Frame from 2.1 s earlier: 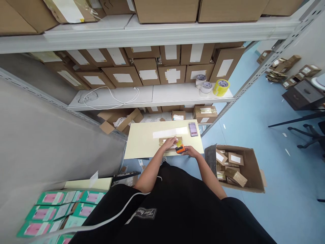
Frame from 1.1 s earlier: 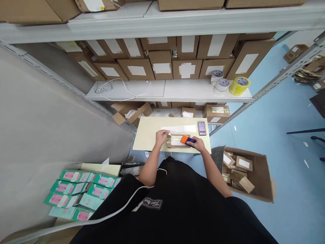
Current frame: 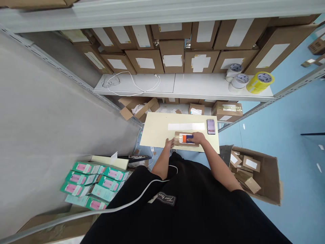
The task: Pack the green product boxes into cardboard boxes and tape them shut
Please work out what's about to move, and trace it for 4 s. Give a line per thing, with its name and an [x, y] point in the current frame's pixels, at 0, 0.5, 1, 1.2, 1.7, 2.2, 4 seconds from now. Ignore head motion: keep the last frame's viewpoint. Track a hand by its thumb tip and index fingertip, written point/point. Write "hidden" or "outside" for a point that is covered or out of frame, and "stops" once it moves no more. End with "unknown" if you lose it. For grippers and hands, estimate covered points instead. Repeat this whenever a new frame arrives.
orange and blue tape dispenser: [187, 138] [186, 139] [210, 141] [201, 139] [169, 135] [194, 138] [204, 140]
small flat cardboard box: [185, 139] [185, 139] [186, 139] [182, 138] [171, 137] [191, 139] [184, 135]
left hand: [175, 137]/[173, 138] [177, 135]/[177, 137] [177, 134]/[177, 136] [172, 134]/[173, 136] [165, 130]/[166, 130] [185, 132]/[185, 133] [174, 130]/[173, 130]
right hand: [187, 139]/[192, 138] [186, 140]/[191, 136] [208, 141]/[214, 141] [200, 138]/[206, 139] [169, 135]/[175, 133] [194, 140]/[201, 139] [203, 139]/[208, 142]

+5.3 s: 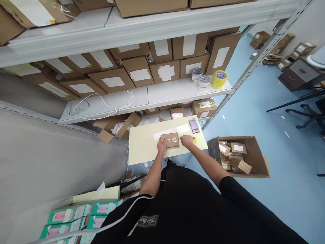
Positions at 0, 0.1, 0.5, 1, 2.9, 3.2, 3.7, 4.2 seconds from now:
small flat cardboard box: [170, 140] [170, 141] [171, 143] [171, 146] [145, 143] [146, 142] [155, 138] [157, 137]
white label strip: [172, 131] [172, 131] [172, 131] [172, 131] [172, 132] [172, 132] [174, 129] [181, 128]
right hand: [183, 141]/[185, 139] [184, 142]/[187, 142] [185, 140]/[186, 141] [177, 140]/[177, 142] [156, 141]/[157, 136] [159, 138]/[160, 137] [175, 132]/[178, 129] [184, 130]/[186, 129]

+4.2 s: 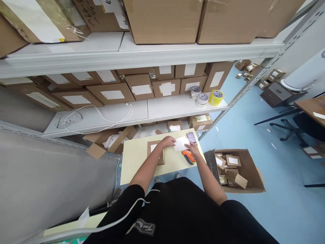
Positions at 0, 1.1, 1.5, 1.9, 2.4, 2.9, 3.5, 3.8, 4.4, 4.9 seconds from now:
single white label: hidden hidden hidden hidden [169, 140] [168, 138] [173, 145] stops
right hand: [184, 145]/[186, 145] [187, 139]/[188, 141] [192, 137]/[192, 138] [190, 140]/[190, 138] [178, 142]/[177, 140] [179, 145]/[178, 146] stops

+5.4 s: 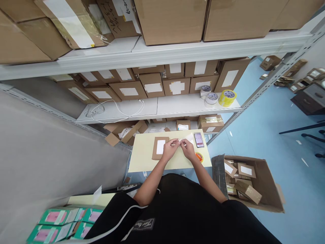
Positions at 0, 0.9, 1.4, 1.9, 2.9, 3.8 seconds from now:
single white label: [180, 141] [163, 138] [123, 138] [99, 146] [156, 146] [161, 147]
white label backing paper: hidden [170, 136] [140, 138] [115, 143] hidden hidden
left hand: [178, 142]/[178, 140] [156, 137]/[158, 140] [115, 141]/[121, 142] [99, 151]/[105, 151] [155, 149]/[152, 150] [158, 151]/[156, 152]
right hand: [181, 143]/[180, 144] [172, 138]/[175, 141] [140, 136]/[143, 136] [115, 136]/[119, 138] [157, 146]/[159, 149] [165, 150]/[167, 147]

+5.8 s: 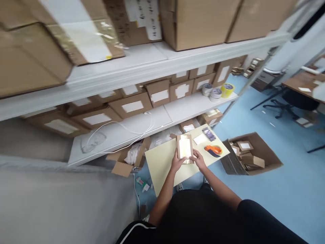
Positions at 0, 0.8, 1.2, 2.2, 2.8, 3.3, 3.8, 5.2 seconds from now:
orange and blue tape dispenser: [213, 150] [213, 150] [213, 150] [213, 150] [213, 150] [216, 151] [207, 140] [197, 149]
small flat cardboard box: [185, 148] [238, 153] [242, 152] [253, 152] stops
single white label: [185, 147] [234, 153] [240, 153] [255, 152] stops
left hand: [186, 158]/[177, 147] [264, 149]/[257, 143] [288, 131]/[280, 124] [244, 124]/[238, 121] [207, 139]/[202, 135] [201, 150]/[199, 147] [197, 147]/[195, 144] [194, 145]/[192, 144]
right hand: [190, 157]/[191, 149] [270, 155]/[267, 151] unknown

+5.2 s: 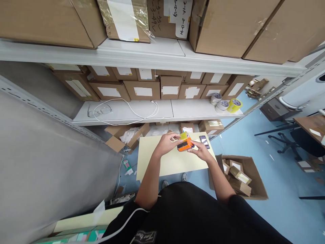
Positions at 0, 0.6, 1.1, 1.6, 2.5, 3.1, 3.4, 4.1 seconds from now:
orange and blue tape dispenser: [185, 143] [196, 133] [208, 126] [212, 118] [219, 104] [210, 117] hidden hidden
left hand: [183, 139]/[182, 139] [193, 127]/[193, 128] [205, 118]/[204, 117] [208, 122]/[210, 119] [190, 134]/[186, 128] [147, 203]/[137, 198] outside outside
right hand: [188, 151]/[186, 143] [197, 140]/[195, 131] [205, 133]/[201, 126] [207, 124]/[207, 119] [200, 112]/[199, 106] [149, 182]/[140, 173] [114, 240]/[104, 227] outside

